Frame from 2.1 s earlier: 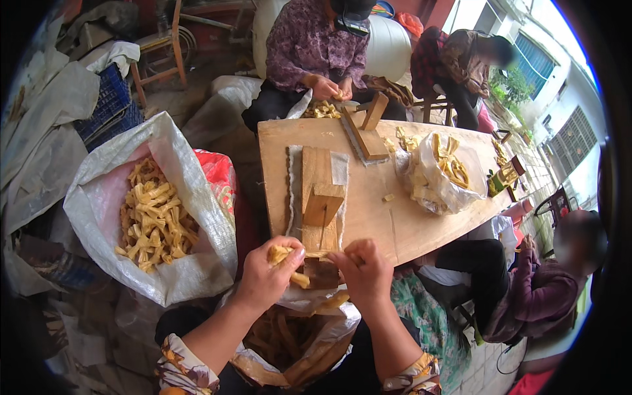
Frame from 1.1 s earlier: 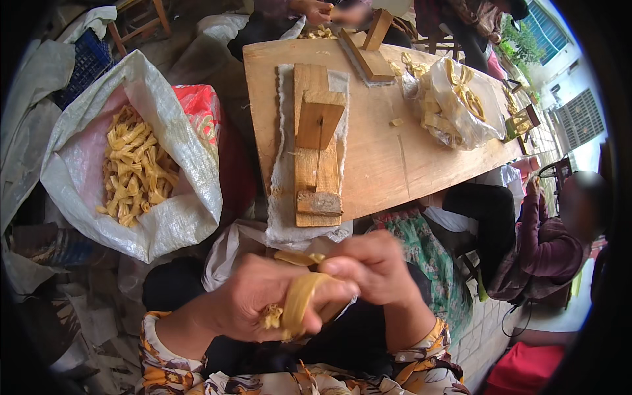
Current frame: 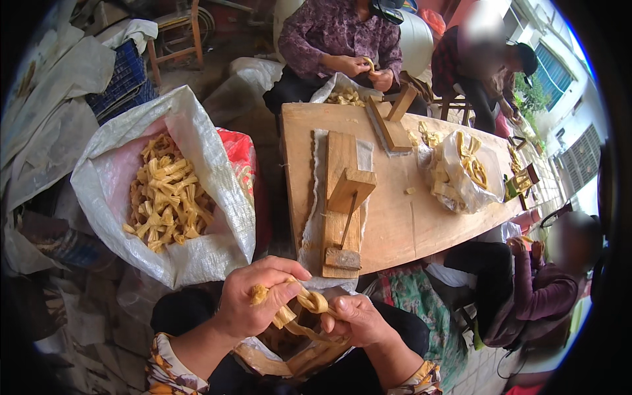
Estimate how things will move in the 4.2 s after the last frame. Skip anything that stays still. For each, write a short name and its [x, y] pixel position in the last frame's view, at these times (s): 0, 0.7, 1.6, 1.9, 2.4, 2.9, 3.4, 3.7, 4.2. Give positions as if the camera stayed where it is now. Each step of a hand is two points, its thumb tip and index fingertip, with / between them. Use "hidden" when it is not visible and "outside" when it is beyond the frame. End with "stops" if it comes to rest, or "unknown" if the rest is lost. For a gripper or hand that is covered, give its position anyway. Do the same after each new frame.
long yellow tofu skin strip: [314, 302] [319, 303] [311, 303] [345, 360] [326, 321] [315, 296] [308, 301] [312, 311] [356, 234]
bunch of yellow tofu skin knots: [269, 302] [283, 300] [295, 304] [303, 374] [305, 332] [310, 316] [260, 304] [273, 306] [296, 245]
left hand: [297, 288]/[296, 289] [307, 293]/[304, 290] [324, 293]/[328, 296] [333, 379]/[341, 383] [318, 318]/[320, 308] [309, 305]/[315, 298] [292, 288]/[294, 281] [301, 306]/[301, 300] [312, 231]/[309, 234]
right hand: [338, 298]/[324, 326] [335, 296]/[333, 319] [311, 310]/[326, 308] [352, 308]/[353, 312] [322, 302]/[315, 315] [314, 305]/[319, 300] [336, 299]/[318, 322] [323, 304]/[320, 317] [367, 232]/[380, 235]

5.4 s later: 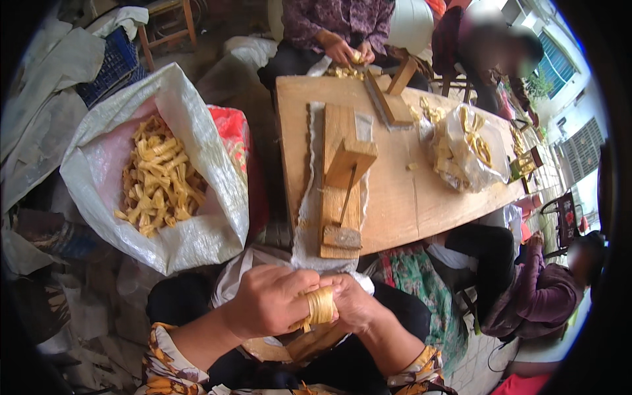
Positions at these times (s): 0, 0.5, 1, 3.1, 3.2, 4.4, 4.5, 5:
long yellow tofu skin strip: [320, 305] [308, 279] [303, 290] [305, 298] [297, 301] [341, 301] [337, 299] [315, 284]
bunch of yellow tofu skin knots: [299, 325] [303, 299] [252, 292] [222, 117] [221, 118] hidden hidden hidden
left hand: [321, 306]/[313, 294] [308, 288]/[305, 281] [284, 277]/[287, 270] [239, 114]/[238, 105] [237, 114]/[237, 108] [345, 329]/[355, 305] [329, 312]/[326, 303] [309, 288]/[314, 274]
right hand: [309, 292]/[304, 296] [307, 290]/[311, 281] [334, 285]/[316, 312] [318, 292]/[334, 290] [311, 296]/[325, 294] [352, 270]/[347, 280] [330, 288]/[326, 293] [331, 278]/[330, 279]

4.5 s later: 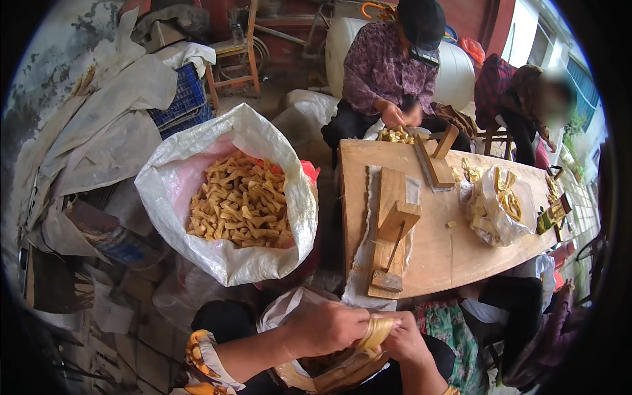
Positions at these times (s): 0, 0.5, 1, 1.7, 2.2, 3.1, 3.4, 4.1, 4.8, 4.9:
long yellow tofu skin strip: [376, 332] [360, 316] [348, 316] [350, 314] [351, 312] [375, 289] [372, 353] [348, 315] stops
bunch of yellow tofu skin knots: hidden hidden hidden hidden hidden [332, 307] [334, 370] [332, 332] [309, 315] [312, 311]
left hand: [368, 341]/[367, 333] [354, 320]/[361, 308] [343, 323]/[352, 313] [350, 323]/[358, 316] [351, 315]/[353, 308] [359, 288]/[359, 280] [374, 356]/[362, 363] [364, 321]/[363, 304] [343, 307]/[344, 302] [345, 309]/[347, 300]
right hand: [371, 324]/[367, 328] [374, 313]/[374, 313] [352, 323]/[351, 320] [351, 322]/[354, 327] [368, 316]/[359, 338] [371, 298]/[394, 301] [365, 339]/[368, 333] [366, 309]/[361, 307] [379, 320]/[361, 341] [377, 318]/[360, 340]

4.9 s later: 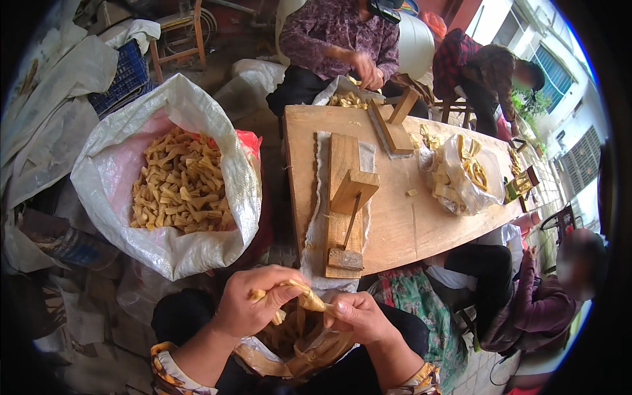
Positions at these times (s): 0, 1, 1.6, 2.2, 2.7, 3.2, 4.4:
long yellow tofu skin strip: [311, 300] [354, 250] [321, 325] [315, 302] [310, 314] [318, 306] [335, 339]
bunch of yellow tofu skin knots: [265, 302] [292, 270] [298, 335] [303, 318] [256, 309] [279, 300] [310, 351]
left hand: [301, 297]/[303, 286] [313, 253]/[311, 250] [324, 347]/[333, 338] [311, 309]/[318, 293] [301, 302]/[298, 298] [308, 301]/[304, 297] [333, 368]/[343, 361]
right hand: [339, 302]/[325, 327] [348, 262]/[364, 265] [333, 301]/[332, 305] [320, 310]/[320, 299] [333, 306]/[317, 333] [332, 301]/[327, 314] [346, 290]/[348, 296]

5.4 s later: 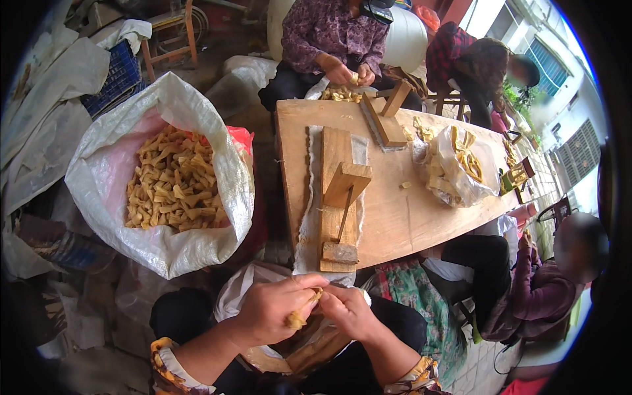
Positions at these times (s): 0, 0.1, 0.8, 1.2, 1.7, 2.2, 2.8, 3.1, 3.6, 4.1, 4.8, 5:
long yellow tofu skin strip: [316, 294] [308, 305] [317, 292] [335, 235] [321, 303] [319, 332] [313, 298] [311, 298] [310, 315] [306, 292] [317, 290] [319, 372]
bunch of yellow tofu skin knots: [295, 320] [265, 303] [277, 293] [305, 239] [283, 293] [293, 331] [301, 321] [296, 309] [268, 312] [262, 292] [281, 292] [283, 371]
left hand: [312, 303]/[310, 299] [302, 295]/[303, 293] [301, 283]/[299, 279] [322, 230]/[316, 229] [311, 283]/[317, 279] [321, 349]/[338, 345] [322, 305]/[322, 289] [308, 306]/[316, 292] [301, 308]/[301, 310] [291, 281]/[289, 277] [313, 296]/[310, 281] [334, 372]/[341, 350]
right hand: [317, 300]/[316, 312] [324, 300]/[313, 325] [333, 290]/[330, 300] [353, 231]/[365, 233] [310, 295]/[328, 296] [330, 288]/[339, 299] [326, 285]/[321, 286] [317, 299]/[315, 293] [321, 310]/[321, 328] [329, 295]/[330, 318] [329, 297]/[325, 308] [342, 347]/[333, 349]

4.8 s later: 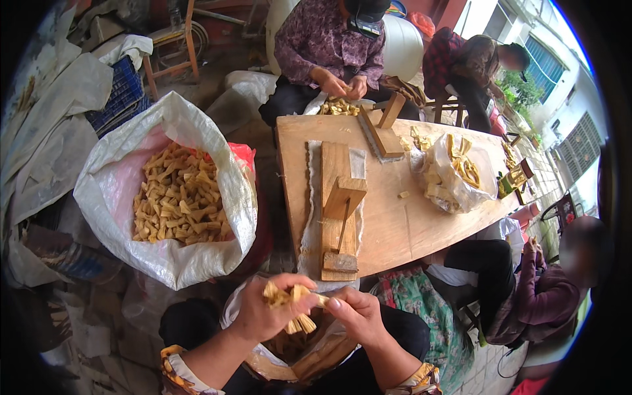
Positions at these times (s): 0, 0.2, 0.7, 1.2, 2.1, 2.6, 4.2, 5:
long yellow tofu skin strip: [318, 299] [320, 376] [329, 298] [333, 243] hidden hidden hidden hidden
bunch of yellow tofu skin knots: [283, 301] [284, 374] [291, 297] [295, 247] [184, 221] hidden hidden hidden
long yellow tofu skin strip: hidden hidden hidden hidden hidden hidden [284, 342] [343, 347]
left hand: [314, 305]/[311, 291] [333, 375]/[339, 354] outside [309, 241]/[307, 238] [199, 204]/[189, 187] [211, 219]/[208, 206] [261, 322]/[267, 312] [356, 348]/[364, 343]
right hand: [330, 305]/[326, 316] [342, 352]/[334, 354] [375, 374]/[358, 367] [348, 239]/[356, 239] [459, 180]/[458, 172] [299, 325]/[302, 313] [294, 335]/[288, 318] [345, 309]/[352, 314]

